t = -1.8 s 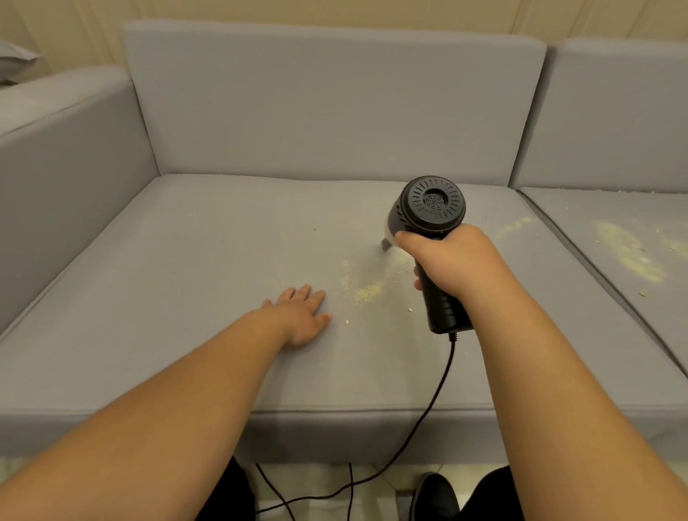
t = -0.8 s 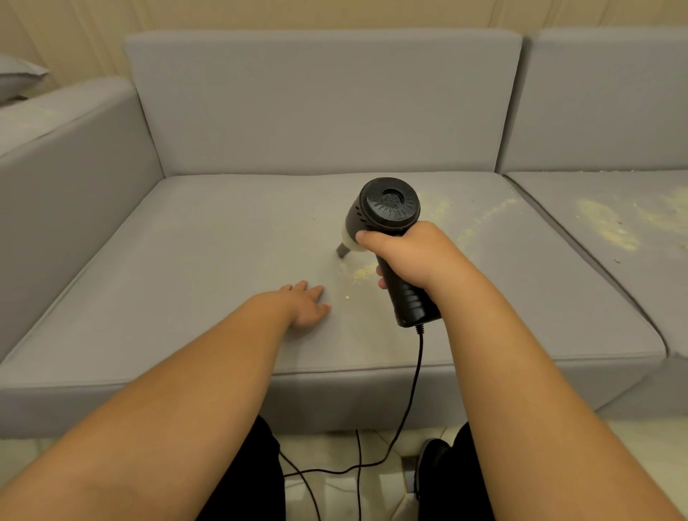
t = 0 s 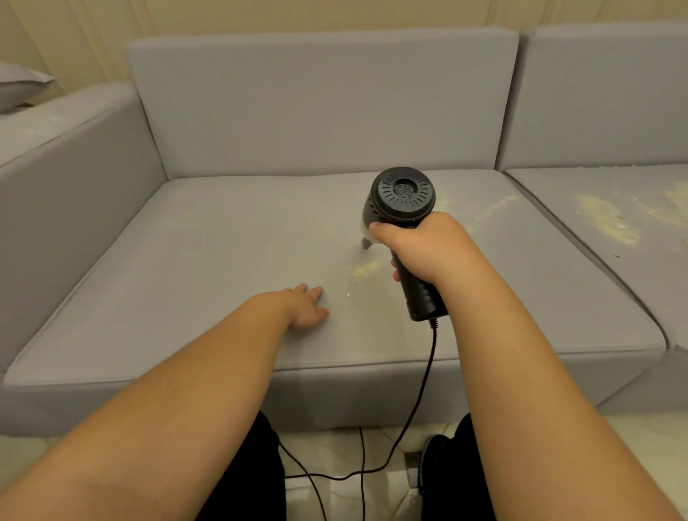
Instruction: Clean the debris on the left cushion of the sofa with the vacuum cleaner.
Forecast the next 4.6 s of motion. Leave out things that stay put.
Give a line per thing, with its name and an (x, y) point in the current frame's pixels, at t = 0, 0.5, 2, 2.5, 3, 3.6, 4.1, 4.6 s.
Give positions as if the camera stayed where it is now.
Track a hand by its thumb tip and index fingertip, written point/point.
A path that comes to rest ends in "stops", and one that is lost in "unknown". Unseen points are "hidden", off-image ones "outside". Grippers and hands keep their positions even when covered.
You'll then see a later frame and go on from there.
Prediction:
black corded handheld vacuum cleaner: (402, 224) (387, 232) (372, 238) (385, 226) (386, 232) (499, 166) (468, 182) (450, 181)
left hand: (326, 307)/(315, 285) (327, 310)/(317, 285) (325, 314)/(318, 286) (323, 314)/(317, 287) (324, 315)/(317, 288) (367, 274)/(359, 251) (373, 259)/(369, 239) (367, 259)/(362, 241)
right hand: (370, 226)/(384, 243) (359, 237)/(374, 254) (346, 242)/(361, 256) (355, 231)/(375, 247) (357, 238)/(377, 252) (473, 174)/(480, 168) (451, 180)/(455, 187) (433, 182)/(438, 186)

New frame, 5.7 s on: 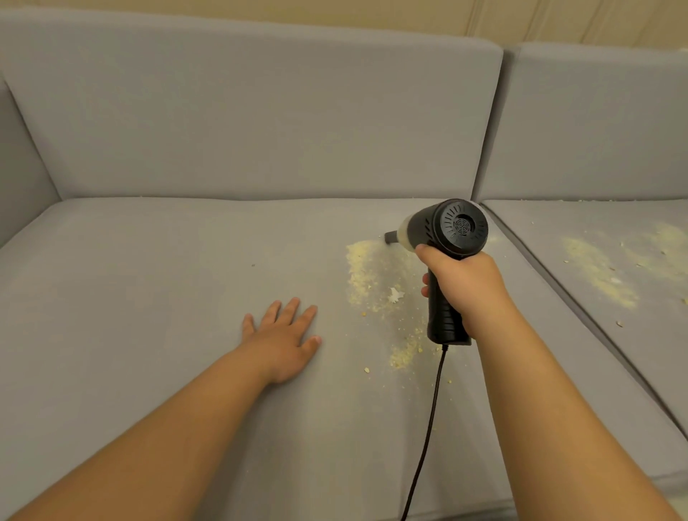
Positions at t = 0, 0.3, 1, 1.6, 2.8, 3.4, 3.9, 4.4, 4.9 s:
black corded handheld vacuum cleaner: (447, 251) (443, 247) (430, 248) (428, 244) (423, 256) (443, 289) (468, 317) (469, 319) (463, 326)
left hand: (318, 333)/(313, 303) (318, 333)/(313, 302) (315, 332)/(312, 302) (315, 333)/(312, 303) (317, 334)/(312, 302) (327, 370)/(320, 332) (332, 396)/(323, 352) (342, 386)/(333, 344) (329, 393)/(322, 349)
right hand: (418, 248)/(425, 252) (414, 246)/(421, 248) (401, 247)/(407, 250) (396, 244)/(403, 249) (389, 260)/(399, 267) (406, 291)/(415, 301) (427, 314)/(435, 326) (427, 313)/(437, 322) (418, 323)/(431, 336)

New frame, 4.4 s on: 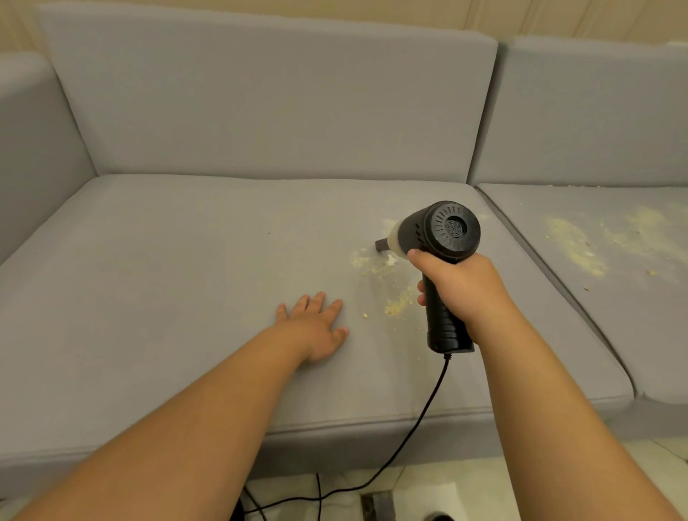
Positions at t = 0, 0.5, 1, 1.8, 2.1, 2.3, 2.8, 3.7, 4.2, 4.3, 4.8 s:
black corded handheld vacuum cleaner: (442, 256) (436, 259) (432, 267) (435, 267) (434, 272) (416, 280) (346, 297) (426, 308) (491, 270) (503, 259) (486, 232)
left hand: (344, 326)/(337, 296) (334, 330)/(328, 299) (326, 337)/(318, 307) (321, 347)/(314, 314) (322, 355)/(317, 318) (317, 360)/(315, 325) (286, 398)/(297, 344) (343, 389)/(350, 343) (368, 364)/(364, 324) (373, 348)/(367, 311) (378, 298)/(372, 272)
right hand: (411, 252)/(418, 260) (403, 257)/(413, 268) (397, 265)/(407, 278) (397, 267)/(410, 280) (395, 274)/(406, 284) (379, 280)/(391, 291) (302, 308)/(329, 321) (381, 312)/(402, 329) (448, 283)/(453, 279) (468, 272)/(470, 271) (460, 227)/(465, 234)

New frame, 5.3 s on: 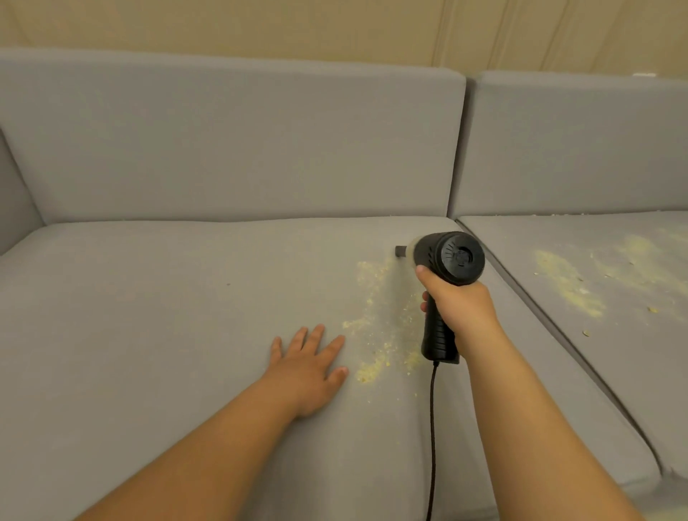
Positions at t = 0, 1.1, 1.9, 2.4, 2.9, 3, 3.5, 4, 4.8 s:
black corded handheld vacuum cleaner: (446, 277) (451, 289) (441, 294) (457, 293) (444, 287) (456, 286) (438, 286) (434, 290) (465, 322)
left hand: (344, 364)/(341, 332) (343, 362)/(340, 332) (343, 362)/(340, 331) (343, 362)/(341, 331) (342, 362)/(340, 332) (342, 363)/(340, 332) (343, 362)/(340, 332) (342, 362)/(340, 333) (342, 385)/(337, 350)
right hand: (416, 269)/(425, 278) (421, 281)/(429, 288) (410, 294)/(417, 300) (423, 288)/(432, 294) (411, 284)/(418, 291) (420, 284)/(427, 292) (405, 285)/(414, 292) (400, 290)/(409, 296) (427, 317)/(437, 321)

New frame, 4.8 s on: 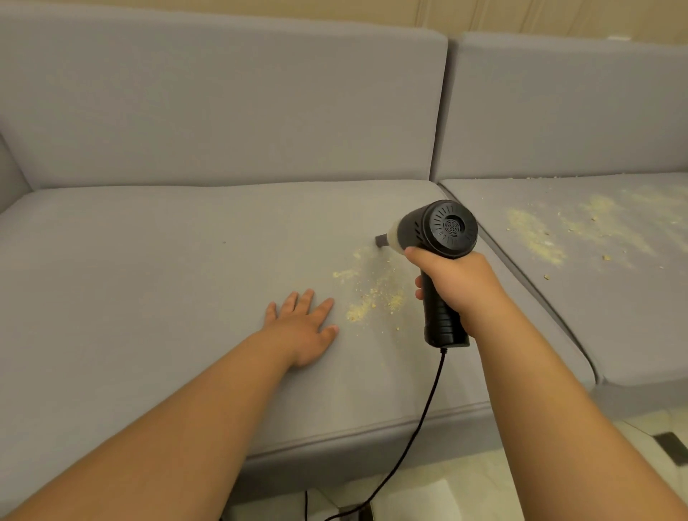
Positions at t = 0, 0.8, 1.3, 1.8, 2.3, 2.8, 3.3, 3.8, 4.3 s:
black corded handheld vacuum cleaner: (439, 254) (438, 290) (424, 303) (435, 309) (452, 312) (455, 321) (455, 332) (462, 341) (459, 348)
left hand: (334, 323)/(329, 295) (329, 353)/(322, 321) (327, 362)/(318, 330) (334, 372)/(323, 338) (337, 373)/(327, 339) (346, 382)/(336, 345) (347, 388)/(338, 350) (348, 390)/(338, 353) (342, 391)/(333, 354)
right hand: (406, 250)/(415, 255) (405, 285)/(413, 295) (386, 308)/(396, 313) (397, 310)/(407, 316) (408, 314)/(418, 319) (408, 322)/(423, 333) (403, 333)/(421, 345) (408, 346)/(428, 360) (403, 356)/(426, 369)

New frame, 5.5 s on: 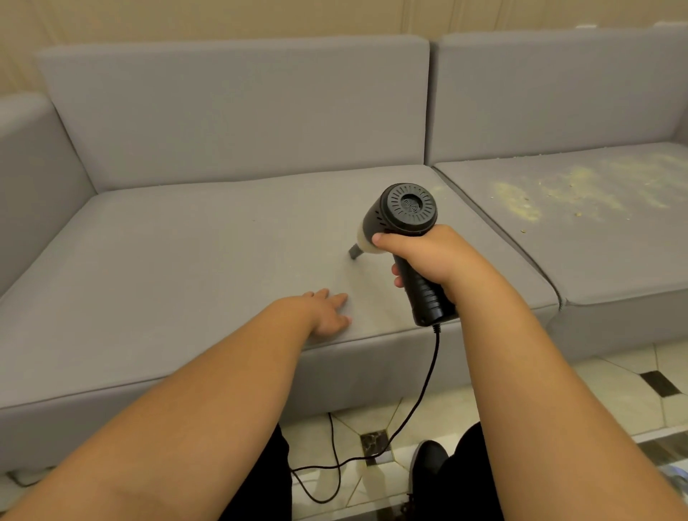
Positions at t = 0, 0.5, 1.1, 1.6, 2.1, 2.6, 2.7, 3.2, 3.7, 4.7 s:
black corded handheld vacuum cleaner: (407, 235) (435, 229) (432, 233) (415, 236) (426, 241) (458, 242) (466, 248) (471, 203) (483, 191) (445, 185)
left hand: (346, 317)/(340, 290) (360, 330)/(360, 295) (361, 332)/(363, 298) (356, 333)/(359, 300) (374, 341)/(381, 305) (392, 328)/(393, 295) (395, 323)/(394, 292) (384, 291)/(380, 268) (404, 260)/(398, 241) (403, 261)/(401, 241)
right hand: (374, 238)/(388, 245) (402, 233)/(417, 243) (399, 237)/(414, 251) (385, 241)/(403, 256) (396, 247)/(411, 264) (428, 242)/(440, 258) (437, 250)/(447, 263) (450, 206)/(455, 208) (463, 195)/(469, 198) (430, 187)/(433, 189)

